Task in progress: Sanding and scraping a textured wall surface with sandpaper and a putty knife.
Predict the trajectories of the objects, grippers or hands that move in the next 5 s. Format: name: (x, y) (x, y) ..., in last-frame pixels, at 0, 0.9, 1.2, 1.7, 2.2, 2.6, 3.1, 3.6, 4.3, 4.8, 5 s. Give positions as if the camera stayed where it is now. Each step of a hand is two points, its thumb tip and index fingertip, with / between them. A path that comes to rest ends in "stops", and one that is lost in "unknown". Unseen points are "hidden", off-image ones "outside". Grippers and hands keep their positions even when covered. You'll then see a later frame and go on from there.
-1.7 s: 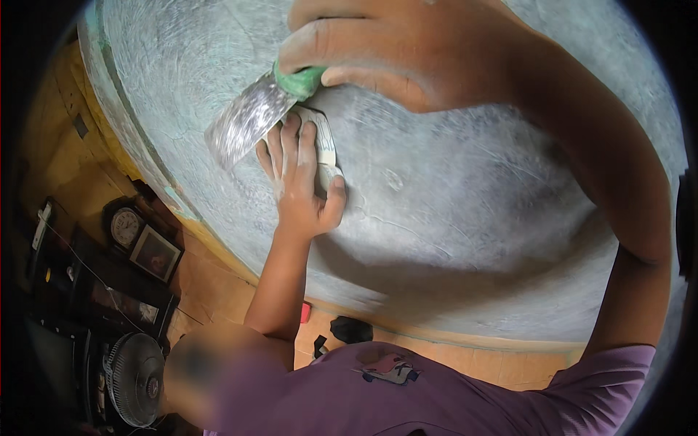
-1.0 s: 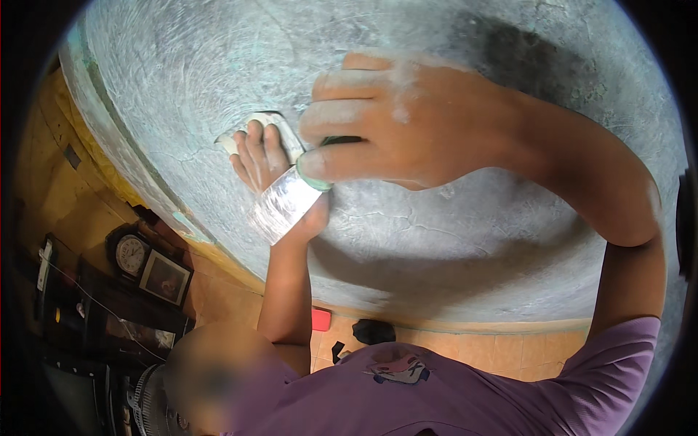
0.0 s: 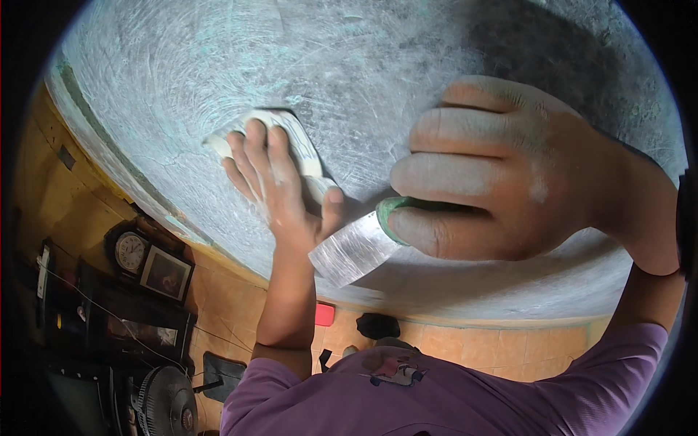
folded sandpaper sheet: (288, 150) (292, 148) (304, 163) (308, 168) (307, 176) (302, 173) (307, 176) (305, 177) (291, 160) (293, 177) (296, 190)
left hand: (348, 185)/(271, 123) (354, 184)/(281, 122) (359, 189)/(285, 128) (346, 173)/(295, 139) (356, 196)/(287, 140) (352, 196)/(279, 143) (356, 196)/(286, 140) (342, 204)/(283, 149) (340, 195)/(274, 141) (339, 207)/(276, 156) (336, 208)/(273, 164)
right hand: (444, 221)/(428, 211) (446, 221)/(435, 210) (449, 219)/(437, 210) (443, 218)/(434, 210) (447, 223)/(432, 215) (446, 226)/(436, 215) (446, 226)/(431, 220) (446, 233)/(437, 221) (443, 234)/(436, 221) (449, 231)/(447, 220) (443, 235)/(444, 223)

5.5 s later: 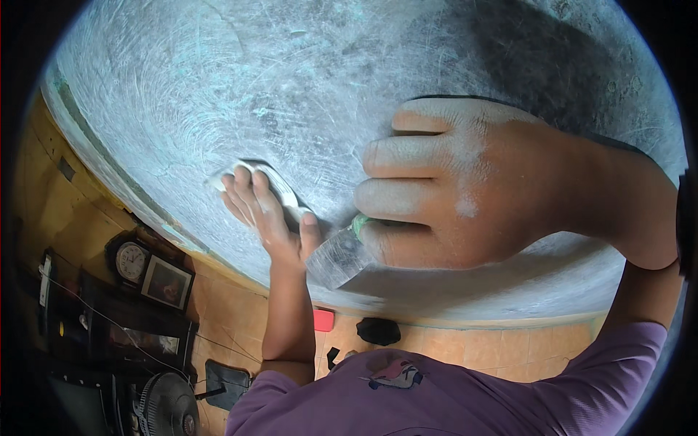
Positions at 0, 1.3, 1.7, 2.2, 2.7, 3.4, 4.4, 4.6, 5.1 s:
green-handled putty knife: (352, 240) (358, 225) stops
folded sandpaper sheet: (273, 190) (279, 193) (273, 187) (277, 190) (272, 198) (252, 186) (273, 187) (271, 182) (274, 177)
left hand: (312, 210)/(253, 168) (302, 201)/(244, 165) (318, 206)/(252, 162) (318, 210)/(256, 168) (308, 213)/(249, 177) (294, 204)/(230, 162) (316, 209)/(250, 167) (319, 204)/(247, 160) (330, 202)/(256, 154)
right hand: (419, 234)/(411, 223) (424, 215)/(411, 207) (426, 216)/(410, 209) (429, 220)/(417, 209) (425, 218)/(413, 210) (425, 220)/(420, 211) stops

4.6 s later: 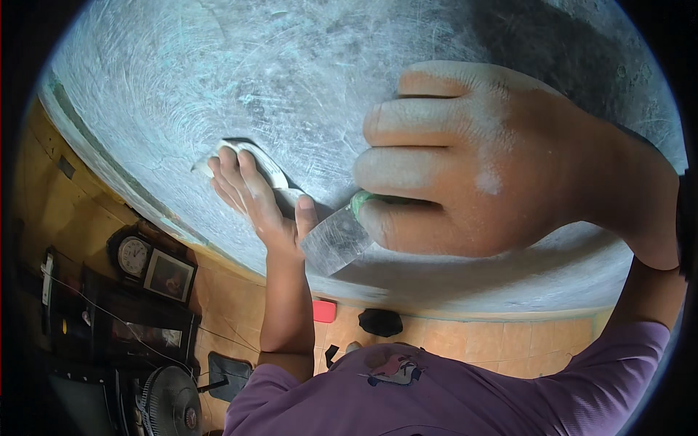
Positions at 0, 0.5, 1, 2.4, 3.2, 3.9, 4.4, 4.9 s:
folded sandpaper sheet: (262, 172) (265, 167) (274, 170) (282, 181) (281, 181) (284, 184) (286, 187) (279, 185)
left hand: (312, 195)/(238, 151) (323, 193)/(247, 145) (334, 196)/(255, 148) (337, 205)/(264, 160) (338, 203)/(261, 160) (331, 202)/(262, 164) (337, 211)/(264, 167) (330, 208)/(259, 164)
right hand: (420, 211)/(420, 201) (419, 216)/(417, 202) (419, 214)/(422, 205) (407, 214)/(406, 205) (414, 218)/(414, 206) (414, 219)/(413, 209) (412, 218)/(412, 206) (421, 217)/(419, 209)

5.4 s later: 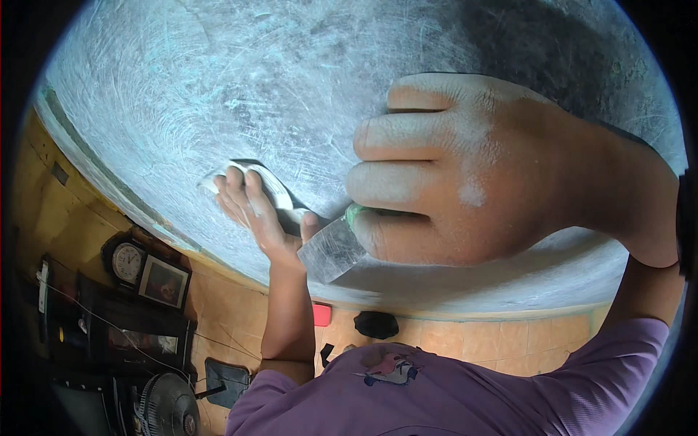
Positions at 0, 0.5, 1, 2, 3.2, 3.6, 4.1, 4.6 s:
folded sandpaper sheet: (267, 190) (258, 178) (260, 175) (261, 179) (263, 182) (263, 188) (269, 190) (271, 192)
right hand: (408, 220)/(406, 208) (416, 221)/(414, 210) (415, 221)/(413, 209) (415, 222)/(416, 209) (412, 224)/(411, 211) (411, 222)/(409, 209) (422, 226)/(418, 212) (416, 224)/(413, 211)

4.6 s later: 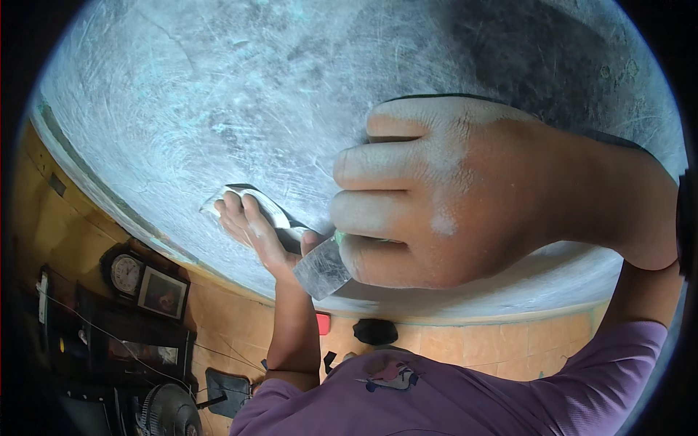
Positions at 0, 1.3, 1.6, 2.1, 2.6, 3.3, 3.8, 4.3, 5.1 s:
green-handled putty knife: (333, 250) (327, 248) (331, 249) (329, 248) (329, 248) (296, 246) (236, 155) (254, 22) (301, 18)
folded sandpaper sheet: (263, 210) (242, 206) (232, 195) (236, 202) (241, 204) (222, 167) (227, 123) (277, 129) (326, 137)
left hand: (316, 228)/(239, 193) (295, 221)/(219, 187) (284, 219)/(209, 180) (290, 223)/(214, 185) (289, 222)/(216, 185) (304, 201)/(206, 153) (302, 198)/(237, 131) (357, 169)/(264, 80) (386, 184)/(297, 93)
right hand: (401, 241)/(397, 229) (400, 241)/(395, 224) (402, 244)/(400, 228) (402, 245)/(399, 226) (402, 245)/(403, 226) (354, 247)/(305, 240) (401, 137)/(272, 191) (564, 65)/(566, 49) (621, 267)/(628, 280)

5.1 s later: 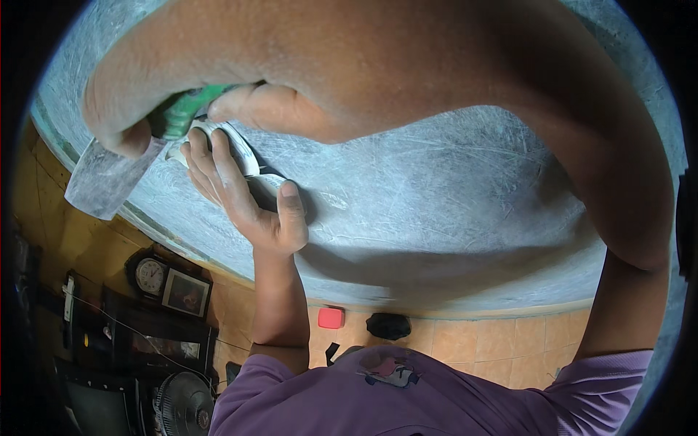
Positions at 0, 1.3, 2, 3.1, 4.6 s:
green-handled putty knife: (155, 133) (194, 212) (175, 216) (312, 231) (385, 226)
folded sandpaper sheet: (238, 158) (207, 150) (227, 140) (454, 171) (539, 201)
left hand: (293, 184)/(216, 132) (174, 231)/(203, 144) (167, 213)/(177, 218) (295, 235)/(334, 237) (393, 240)/(402, 219)
right hand: (564, 256)/(551, 275) (234, 244)/(227, 226) (237, 190)/(204, 184) (429, 203)/(428, 143) (511, 225)/(538, 181)

